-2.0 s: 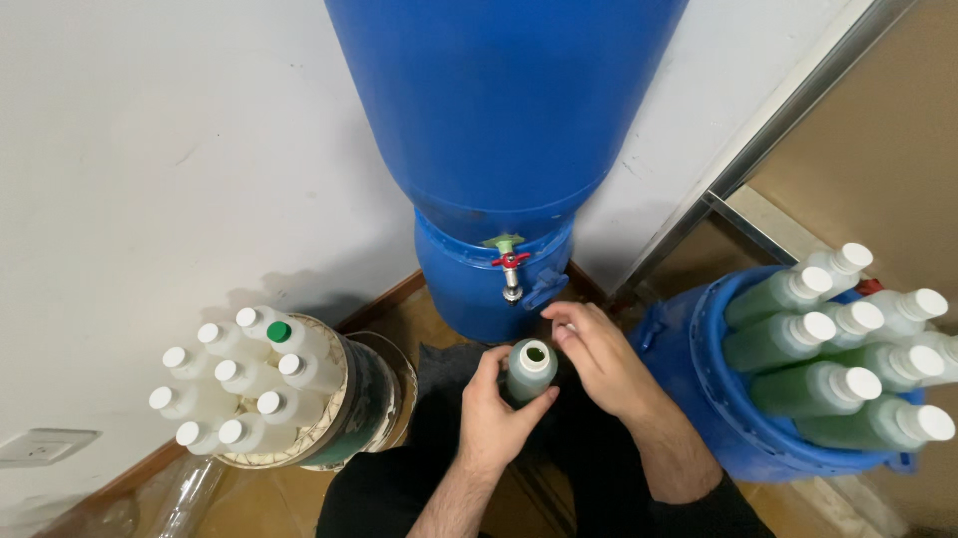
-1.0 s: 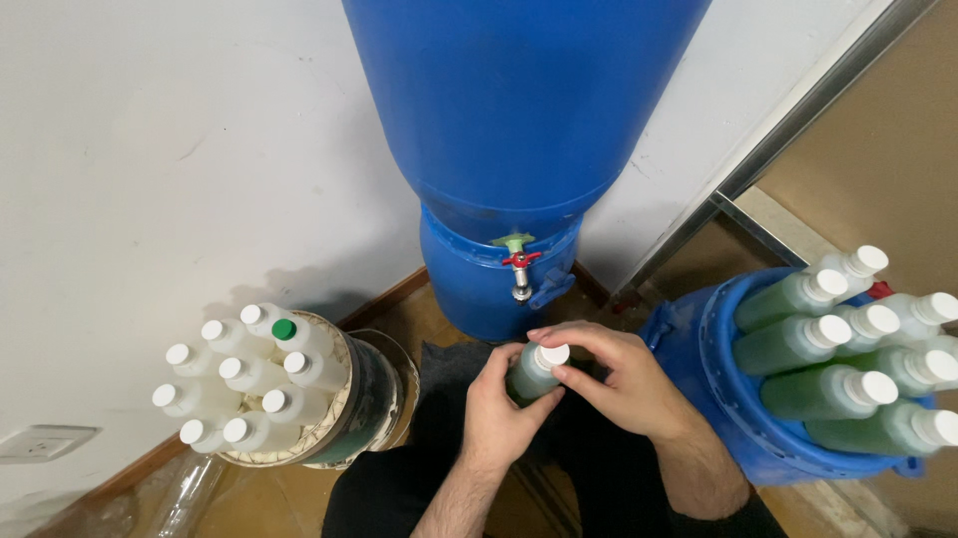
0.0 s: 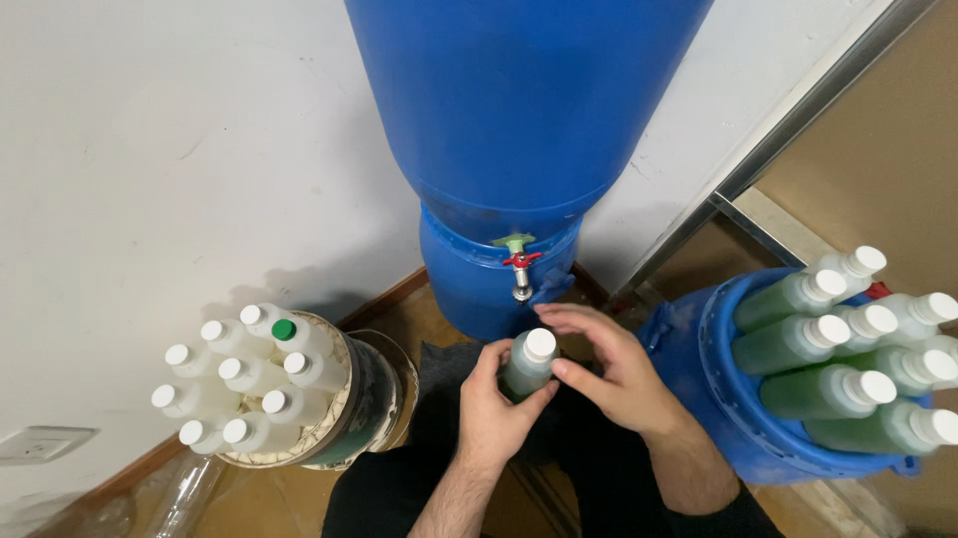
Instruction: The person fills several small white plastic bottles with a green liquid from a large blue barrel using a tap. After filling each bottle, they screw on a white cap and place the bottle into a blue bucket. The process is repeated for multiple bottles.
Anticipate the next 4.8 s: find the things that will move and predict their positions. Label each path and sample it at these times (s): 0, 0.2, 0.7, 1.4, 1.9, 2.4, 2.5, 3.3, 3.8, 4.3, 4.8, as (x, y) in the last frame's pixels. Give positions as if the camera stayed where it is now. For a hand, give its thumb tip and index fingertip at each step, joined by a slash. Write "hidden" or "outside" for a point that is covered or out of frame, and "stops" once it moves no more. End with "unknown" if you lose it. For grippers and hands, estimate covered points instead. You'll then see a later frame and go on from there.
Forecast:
small white plastic bottle: (527, 366) (531, 368) (543, 366) outside outside (940, 412) (943, 415) (951, 417) stops
white screw cap: (540, 344) (546, 346) (556, 344) outside outside outside stops
small white plastic bottle: (954, 361) (954, 361) (954, 361) (954, 361) (954, 361) (954, 361) (954, 361) outside (582, 382) (560, 381) (567, 381)
white screw cap: hidden hidden outside outside outside outside outside outside (609, 353) (594, 354) (603, 356)
left hand: (555, 385)/(525, 349) (558, 387)/(529, 351) (565, 388)/(534, 347) (577, 403)/(573, 371) (558, 396)/(558, 382) (553, 395)/(552, 383) (553, 394)/(553, 383) (564, 392)/(563, 379) (595, 406)/(577, 360) (564, 421)/(566, 378) (565, 419)/(569, 377)
right hand: (554, 359)/(546, 318) (539, 363)/(534, 329) (545, 368)/(558, 309) outside outside (926, 413)/outside (937, 413)/outside outside (578, 354)/(593, 318) (593, 366)/(588, 314) (605, 369)/(594, 327)

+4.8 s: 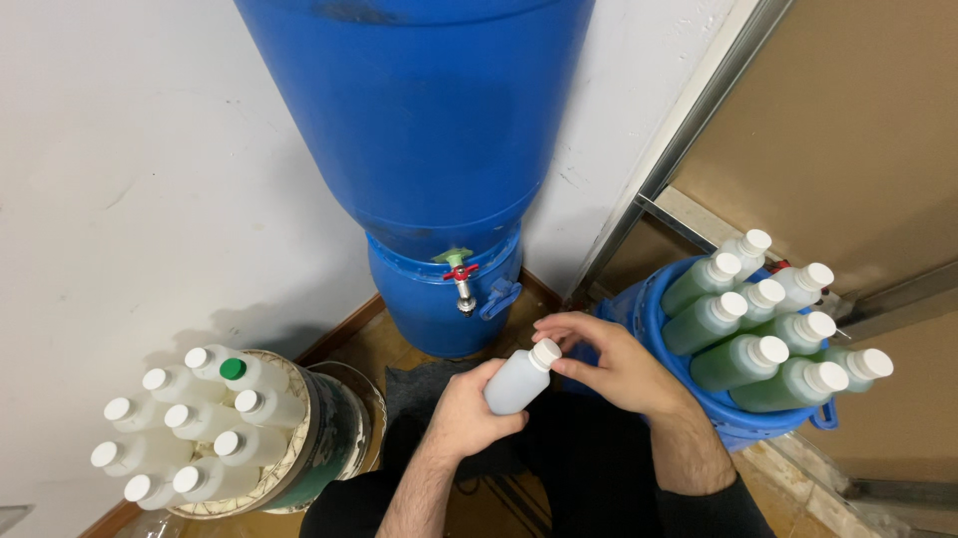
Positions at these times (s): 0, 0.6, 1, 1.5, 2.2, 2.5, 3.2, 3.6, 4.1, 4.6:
small white plastic bottle: (518, 381) (520, 385) (507, 367) (508, 359) (469, 333) (467, 328) (466, 331) (473, 338) stops
white screw cap: (546, 353) (550, 353) (578, 329) hidden hidden hidden hidden hidden hidden hidden
left hand: (521, 419)/(522, 378) (524, 422)/(521, 379) (533, 398)/(508, 353) (481, 400)/(487, 346) (477, 282)/(440, 284) (478, 276)/(443, 291) (425, 275)/(424, 309) (436, 360)/(426, 361) stops
right hand: (550, 365)/(536, 327) (538, 351)/(535, 328) (579, 318)/(559, 312) (489, 364)/(496, 333) (454, 355)/(470, 321) (449, 349)/(465, 315) (449, 348)/(466, 315) (458, 349)/(469, 316) stops

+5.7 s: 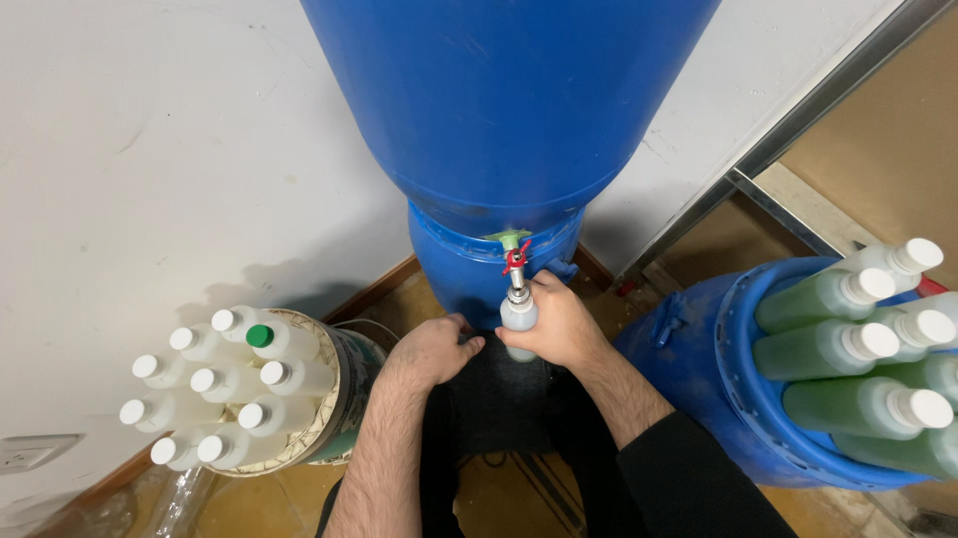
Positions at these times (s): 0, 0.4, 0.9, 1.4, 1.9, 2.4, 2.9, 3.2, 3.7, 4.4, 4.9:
left hand: (481, 339)/(469, 334) (483, 340)/(469, 335) (504, 347)/(476, 331) (505, 342)/(473, 331) (504, 339)/(471, 330) (499, 327)/(473, 331) (480, 327)/(475, 323) (474, 337)/(475, 324) (479, 335)/(489, 329) (467, 333)/(478, 331) (470, 331)/(476, 330)

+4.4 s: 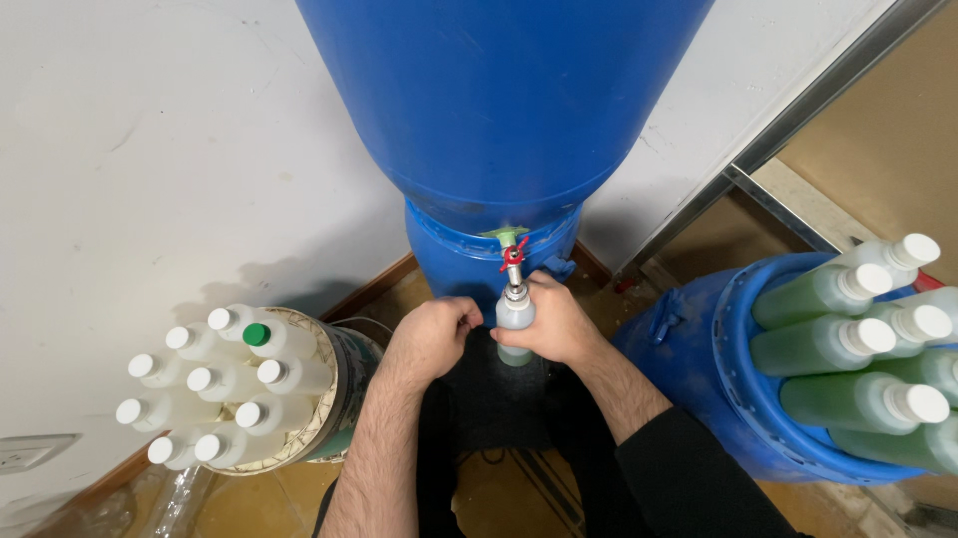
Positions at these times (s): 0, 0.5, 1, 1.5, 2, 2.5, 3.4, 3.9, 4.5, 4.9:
left hand: (465, 330)/(476, 328) (468, 328)/(474, 327) (469, 327)/(474, 326) (469, 328)/(474, 326) (469, 331)/(473, 327) (469, 335)/(473, 328) (473, 326)/(475, 319) (516, 268)/(492, 257) (531, 247)/(495, 273) (529, 246)/(496, 272)

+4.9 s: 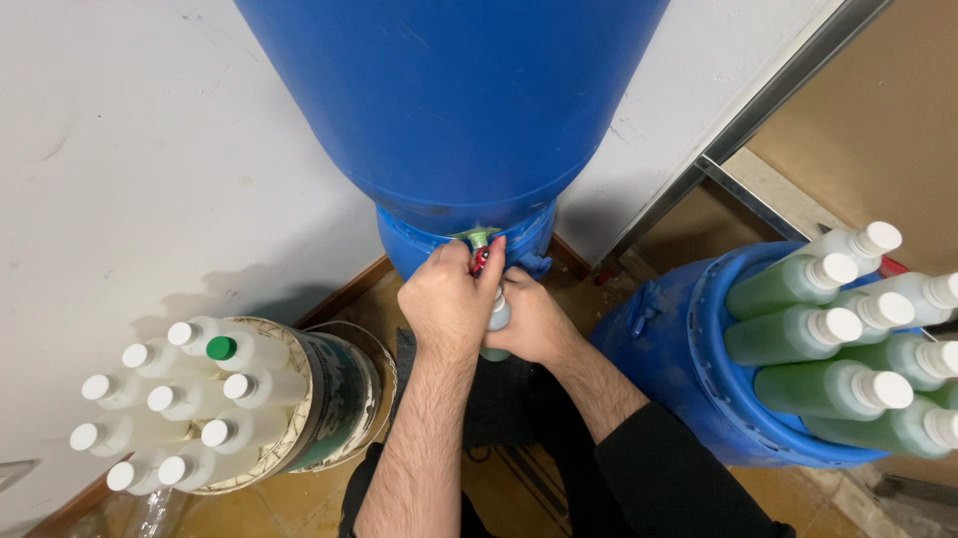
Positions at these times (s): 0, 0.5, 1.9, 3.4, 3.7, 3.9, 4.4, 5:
small white plastic bottle: (498, 318) (499, 317) (495, 316) (493, 317) (493, 317) (494, 317) (491, 317) (511, 337)
left hand: (502, 247)/(470, 275) (508, 248)/(473, 267) (494, 265)/(484, 245) (490, 273)/(485, 246) (492, 270)/(488, 244) (489, 272)/(486, 245) (478, 258)/(496, 235) (436, 288)/(427, 284)
right hand: (472, 337)/(486, 302) (468, 337)/(485, 298) (466, 340)/(480, 294) (470, 339)/(486, 300) (469, 338)/(486, 299) (470, 337)/(484, 298) (467, 336)/(483, 295) (490, 358)/(496, 319)

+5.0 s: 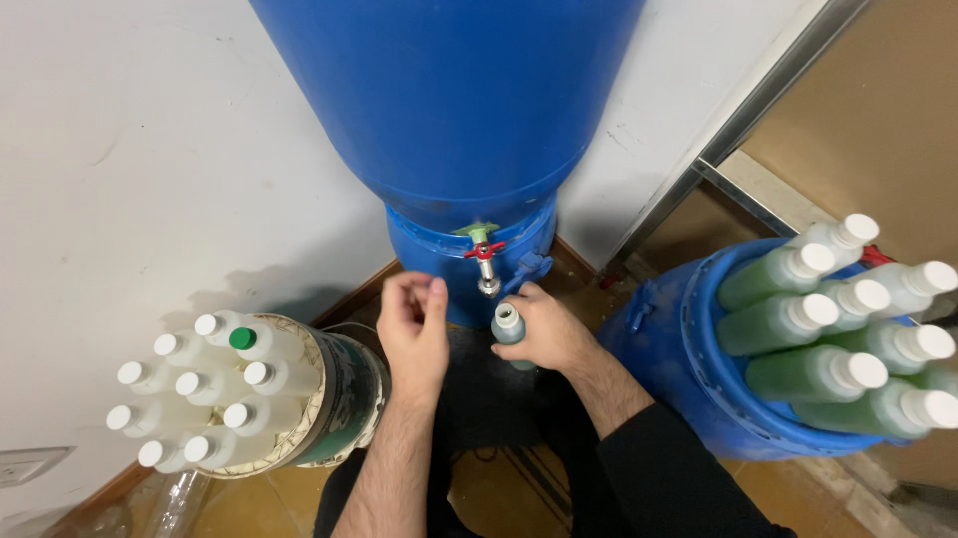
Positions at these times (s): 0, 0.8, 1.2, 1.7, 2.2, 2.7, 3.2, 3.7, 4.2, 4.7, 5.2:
small white plastic bottle: (512, 333) (521, 358) (521, 359) (520, 360) (517, 361) (511, 358) (509, 352) (511, 353) (507, 354) (636, 381) outside
white screw cap: hidden hidden hidden (539, 343) (534, 343) (526, 340) (519, 326) (520, 335) (516, 329) (689, 355) outside
left hand: (439, 282)/(430, 279) (533, 392)/(510, 355) (543, 385)/(507, 341) (542, 387)/(511, 344) (540, 386)/(509, 340) (534, 379)/(500, 338) (530, 376)/(492, 335) (536, 380)/(500, 338) (535, 371)/(498, 340) (587, 417)/(557, 336) (571, 392)/(555, 364)
right hand: (492, 352)/(499, 316) (497, 396)/(503, 316) (573, 301)/(556, 284) (530, 361)/(530, 323) (531, 358)/(520, 327) (533, 357)/(532, 316) (553, 321)/(541, 292) (517, 350)/(512, 299) (511, 346)/(523, 300) (663, 381)/(707, 330) outside

